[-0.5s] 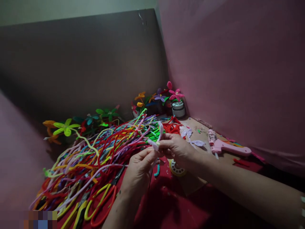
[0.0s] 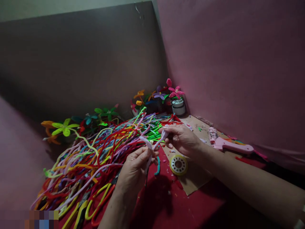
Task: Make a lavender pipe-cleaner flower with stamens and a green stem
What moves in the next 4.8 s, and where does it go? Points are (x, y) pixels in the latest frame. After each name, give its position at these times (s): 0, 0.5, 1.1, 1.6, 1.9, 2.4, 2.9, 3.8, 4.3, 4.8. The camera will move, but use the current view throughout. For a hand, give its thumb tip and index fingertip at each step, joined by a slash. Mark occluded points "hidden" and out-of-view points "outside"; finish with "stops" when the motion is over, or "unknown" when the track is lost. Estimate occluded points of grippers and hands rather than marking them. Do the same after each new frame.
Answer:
lavender pipe-cleaner flower on wire stem: (148, 144) (153, 146) (144, 143) (145, 143) (144, 142) (144, 142) (141, 142) (121, 140) stops
lavender pipe-cleaner petal: (163, 134) (162, 142) (155, 136) (157, 137) (156, 136) (156, 137) (153, 136) (130, 134) stops
pink hot glue gun: (219, 142) (219, 142) (219, 142) (219, 142) (219, 142) (217, 141) (218, 121) (146, 140) (141, 147) (141, 147)
left hand: (151, 150)/(155, 153) (155, 152)/(157, 159) (148, 147)/(151, 148) (148, 148)/(151, 148) (147, 147)/(150, 149) (147, 147)/(150, 146) (144, 147)/(146, 149) (123, 143)/(125, 142) stops
right hand: (164, 128)/(163, 133) (161, 137)/(163, 138) (161, 146)/(159, 148) (160, 153)/(160, 154) (173, 142)/(175, 154) (227, 146)/(218, 134) (215, 133)/(211, 127) (151, 148)/(147, 147) (147, 154)/(140, 143) (147, 154)/(139, 142)

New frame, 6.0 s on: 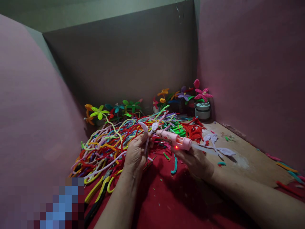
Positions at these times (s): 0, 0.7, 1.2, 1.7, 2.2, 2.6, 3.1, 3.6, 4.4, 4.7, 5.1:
pink hot glue gun: (175, 140) (175, 141) (175, 141) (175, 141) (175, 141) (175, 141) hidden hidden (212, 142) (239, 149) (234, 147)
left hand: (148, 133)/(150, 134) (148, 133)/(149, 135) (148, 133)/(149, 135) (149, 133)/(150, 135) (149, 133)/(150, 135) (149, 133)/(150, 135) (149, 133)/(150, 135) (142, 133)/(143, 133) (142, 134)/(144, 133) (144, 134)/(147, 133) (150, 135)/(153, 134)

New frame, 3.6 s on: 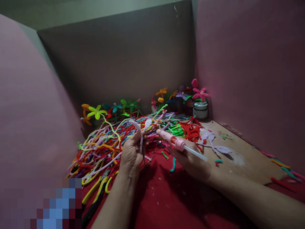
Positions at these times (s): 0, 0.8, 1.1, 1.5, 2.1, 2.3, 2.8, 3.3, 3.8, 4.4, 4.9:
lavender pipe-cleaner flower on wire stem: (138, 127) (139, 128) (140, 128) (146, 129) (164, 135) (166, 136) (170, 136) (175, 137) (175, 137) (177, 138) (177, 140)
lavender pipe-cleaner petal: (148, 123) (149, 124) (150, 125) (157, 126) (179, 134) (182, 134) (190, 133) (189, 137) (189, 137) (192, 144) (193, 145)
pink hot glue gun: hidden (208, 140) (235, 147) (230, 145) (238, 146) stops
left hand: (139, 132)/(141, 132) (140, 133)/(142, 133) (142, 133)/(145, 132) (148, 134)/(151, 134) (168, 140)/(170, 143) (170, 141)/(172, 143) (174, 143)/(176, 150) (179, 146)/(183, 153) (180, 145)/(183, 156) (179, 145)/(180, 159) (179, 147)/(179, 161)

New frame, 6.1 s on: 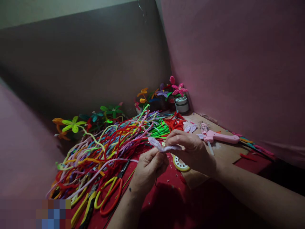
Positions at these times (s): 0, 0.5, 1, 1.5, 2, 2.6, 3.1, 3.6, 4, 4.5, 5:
lavender pipe-cleaner flower on wire stem: (157, 144) (154, 144) (154, 143) (157, 137) (161, 135) (160, 136) (143, 132) (144, 132) (145, 133) (149, 133) (157, 139)
lavender pipe-cleaner petal: (172, 148) (170, 147) (170, 146) (169, 139) (158, 142) (152, 138) (133, 131) (135, 131) (136, 132) (140, 135) (150, 136)
lavender pipe-cleaner petal: hidden hidden hidden hidden hidden hidden (189, 128) (187, 128) (180, 127) (166, 125) (163, 133)
left hand: (163, 152)/(162, 167) (159, 153)/(162, 172) (161, 152)/(167, 164) (165, 152)/(166, 154) (164, 151)/(168, 155) (160, 149)/(163, 152) (148, 142)/(146, 141) (149, 143)/(148, 141) (150, 142)/(149, 141) (154, 144)/(153, 142) (165, 150)/(166, 147)
right hand: (167, 150)/(167, 151) (163, 156)/(162, 157) (164, 153)/(162, 153) (162, 148)/(162, 145) (161, 150)/(158, 147) (162, 151)/(157, 148) (191, 119)/(191, 124) (196, 130)/(192, 133) (184, 131)/(182, 135) (180, 133)/(176, 128) (164, 150)/(165, 151)

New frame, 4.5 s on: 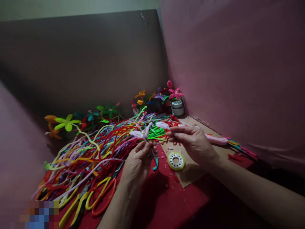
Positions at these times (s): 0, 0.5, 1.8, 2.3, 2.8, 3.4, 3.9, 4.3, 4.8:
lavender pipe-cleaner flower on wire stem: (146, 133) (154, 139) stops
lavender pipe-cleaner petal: (137, 134) (147, 135) stops
lavender pipe-cleaner petal: (163, 125) (160, 133) (164, 135) (164, 134) (163, 133) stops
pink hot glue gun: (210, 138) (210, 138) (202, 136) (210, 127) (209, 137) (194, 150) (192, 150) stops
left hand: (151, 144)/(150, 142) (161, 148)/(162, 146) (157, 148)/(157, 148) (157, 148)/(156, 147) (157, 147)/(156, 147) (158, 147)/(160, 150) stops
right hand: (175, 133)/(172, 129) (160, 149)/(161, 150) (212, 139)/(205, 130) (211, 134)/(208, 124) (214, 146)/(204, 134) (200, 159)/(189, 145) (199, 159)/(187, 144) stops

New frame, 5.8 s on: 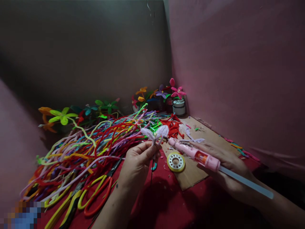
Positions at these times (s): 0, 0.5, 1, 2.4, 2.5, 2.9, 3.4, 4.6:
lavender pipe-cleaner flower on wire stem: (153, 137) (152, 137) (151, 136) (147, 133) (148, 133) (147, 134) (152, 136) (154, 139)
lavender pipe-cleaner petal: (147, 132) (145, 132) (145, 132) (137, 132) (139, 131) (140, 132) (145, 132) (146, 136)
lavender pipe-cleaner petal: (164, 130) (164, 131) (164, 130) (167, 126) (160, 130) (157, 135) (163, 134) (160, 132)
pink hot glue gun: (197, 155) (203, 156) (217, 136) (214, 141) stops
left hand: (158, 146)/(160, 151) (158, 145)/(159, 150) (156, 145)/(158, 148) (152, 144)/(153, 143) (152, 144)/(154, 143) (151, 145)/(152, 147) (155, 146)/(157, 148) (158, 149)/(160, 152)
right hand: (201, 164)/(186, 146) (207, 163)/(199, 144) (225, 144)/(220, 129) (166, 127)/(166, 130) (161, 132)/(161, 134) (155, 136)/(155, 141) (158, 136)/(160, 140) (158, 138)/(162, 135)

